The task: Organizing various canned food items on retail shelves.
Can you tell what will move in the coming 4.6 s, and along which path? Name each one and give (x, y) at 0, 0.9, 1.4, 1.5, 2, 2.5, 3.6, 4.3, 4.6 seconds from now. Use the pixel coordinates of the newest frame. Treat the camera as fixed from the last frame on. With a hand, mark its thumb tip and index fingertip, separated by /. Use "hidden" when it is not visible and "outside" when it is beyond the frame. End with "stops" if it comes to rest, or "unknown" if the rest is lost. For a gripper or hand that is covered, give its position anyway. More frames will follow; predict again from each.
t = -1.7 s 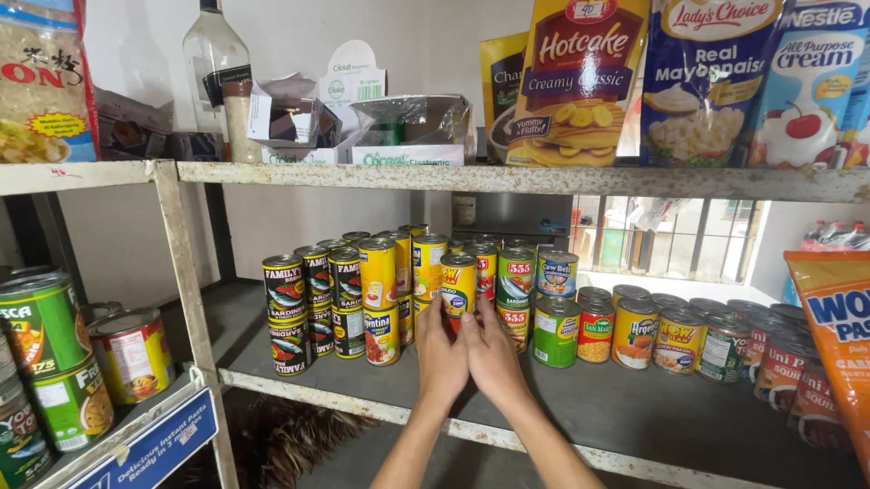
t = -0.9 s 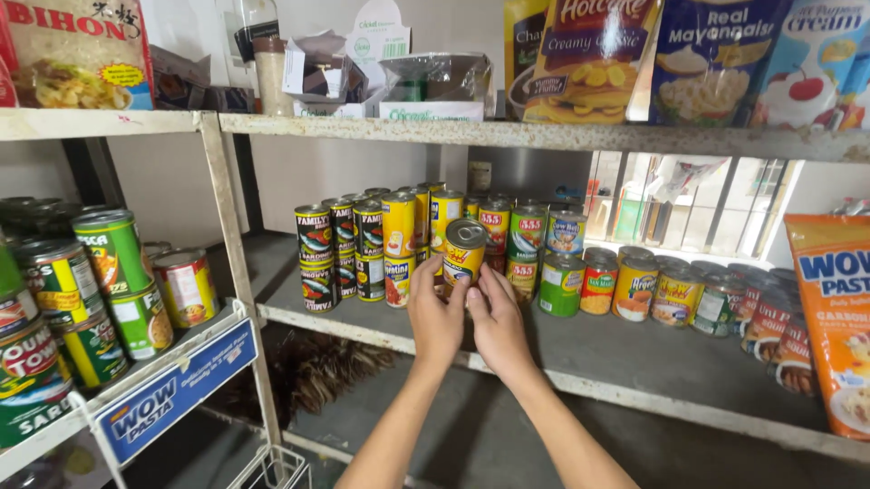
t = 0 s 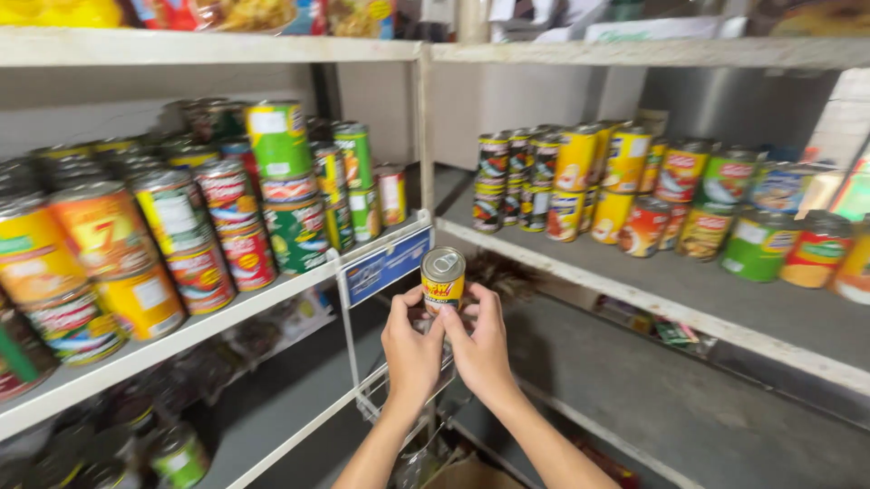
yellow Wow Ulam can: (443, 281) (242, 401) (197, 462) (193, 466) (186, 473) (163, 479) (174, 475) stops
left hand: (446, 310)/(424, 293) (251, 434)/(220, 424) outside outside outside outside (278, 468)/(257, 444) (560, 410)/(547, 379) (587, 377)/(574, 348)
right hand: (446, 310)/(466, 286) (238, 433)/(265, 392) outside/(211, 450) outside/(210, 452) outside/(200, 464) outside/(181, 467) (277, 447)/(273, 440) (561, 398)/(554, 385) (584, 366)/(579, 354)

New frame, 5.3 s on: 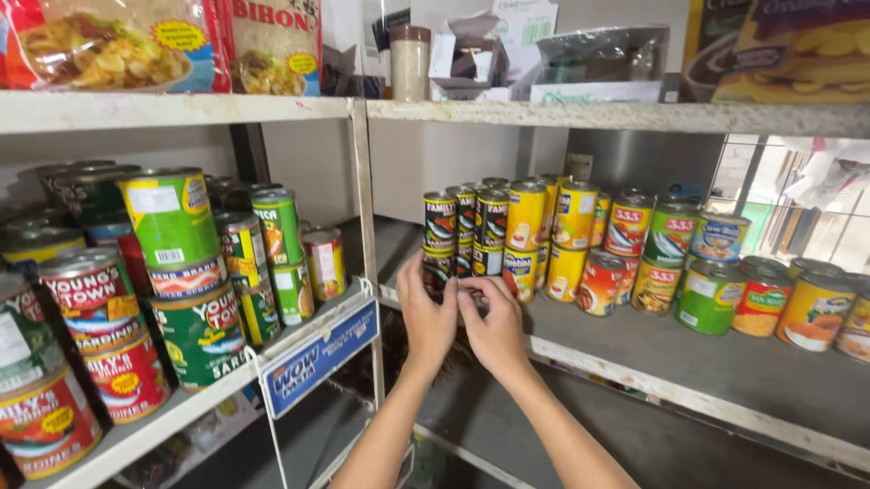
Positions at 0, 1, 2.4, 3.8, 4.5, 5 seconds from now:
black Family's sardines can with pull-tab lid: (439, 221) (428, 211) (439, 371) outside outside outside
left hand: (451, 281)/(420, 249) (429, 223)/(413, 209) (447, 403)/(417, 370) outside outside outside
right hand: (462, 294)/(464, 283) (436, 235)/(448, 219) (462, 408)/(465, 380) outside outside outside

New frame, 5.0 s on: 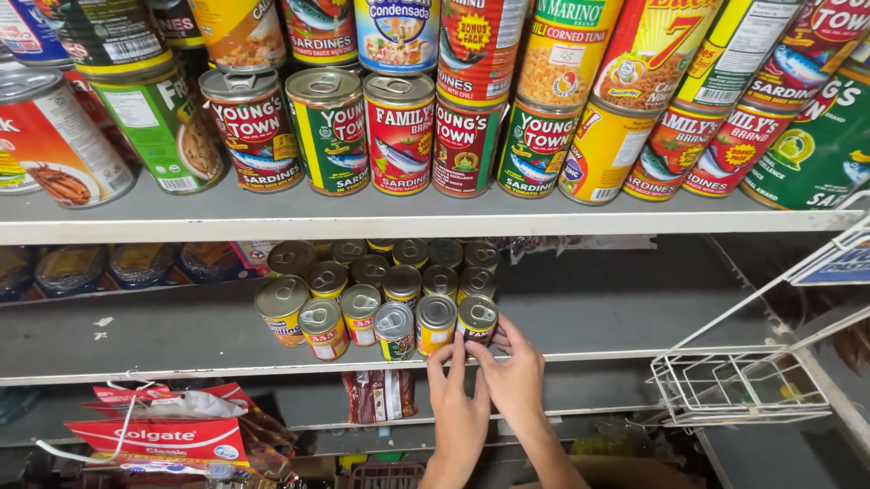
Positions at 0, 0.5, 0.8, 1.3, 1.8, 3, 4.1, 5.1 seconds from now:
black Family's sardines can with pull-tab lid: (476, 322) (476, 311) (476, 301) (490, 300) stops
left hand: (482, 375)/(458, 334) (481, 370)/(467, 330) (478, 361)/(471, 322) (541, 386)/(535, 346) outside/(724, 464) outside outside outside
right hand: (471, 344)/(491, 311) (477, 334)/(494, 306) (479, 323)/(495, 314) (543, 349)/(542, 339) outside/(753, 486) outside outside outside

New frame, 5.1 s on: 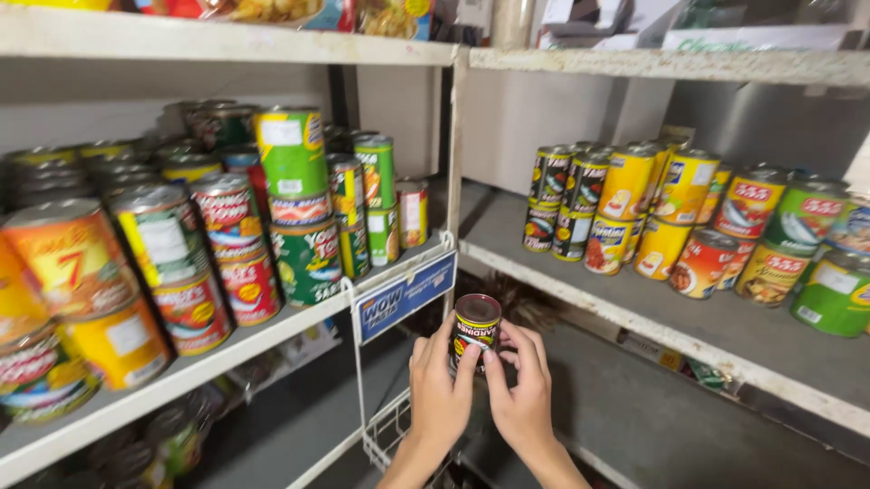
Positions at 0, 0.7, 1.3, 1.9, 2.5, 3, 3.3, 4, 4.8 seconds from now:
black Family's sardines can with dark red end: (476, 330) outside outside outside outside outside stops
left hand: (474, 346)/(454, 313) outside outside outside outside outside outside outside/(484, 454) (749, 430)/(739, 390)
right hand: (488, 352)/(499, 322) outside outside outside outside outside outside (530, 474)/(524, 443) (788, 447)/(794, 422)

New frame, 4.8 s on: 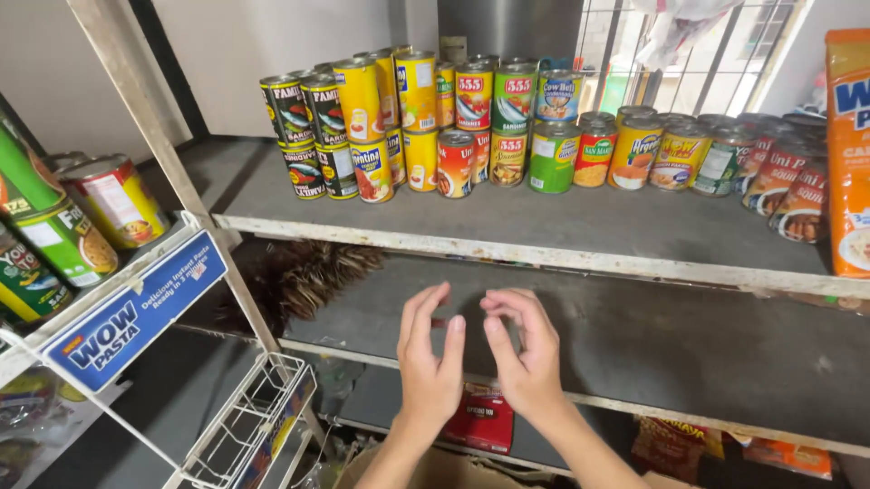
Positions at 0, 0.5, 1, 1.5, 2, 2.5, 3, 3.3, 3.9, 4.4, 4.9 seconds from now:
red-orange Uni-Pak can: (455, 164) (455, 164) (452, 145) (450, 146) (452, 146) (456, 151) (452, 144) (378, 185) (120, 389) outside outside
left hand: (458, 319)/(446, 286) (453, 179)/(441, 155) (452, 151)/(430, 132) (449, 161)/(429, 134) (448, 168)/(434, 134) (459, 174)/(432, 132) (440, 162)/(429, 118) (364, 212)/(341, 161) (99, 443)/(49, 400) outside outside
right hand: (489, 320)/(490, 296) (472, 188)/(479, 169) (471, 153)/(487, 134) (465, 165)/(493, 122) (468, 172)/(487, 124) (476, 183)/(480, 132) (473, 173)/(476, 123) (407, 215)/(406, 161) (163, 414)/(139, 357) outside outside

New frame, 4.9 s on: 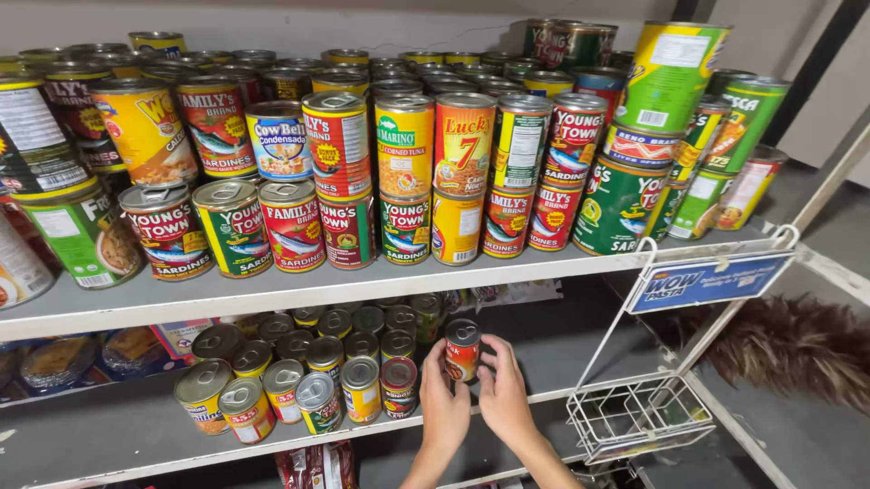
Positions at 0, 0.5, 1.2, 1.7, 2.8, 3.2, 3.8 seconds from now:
left hand: (457, 382)/(443, 341) (450, 386)/(437, 342) (558, 418)/(546, 368) outside/(746, 454) outside outside outside
right hand: (482, 370)/(483, 338) (484, 382)/(475, 341) (574, 406)/(576, 368) outside/(772, 466) outside outside outside

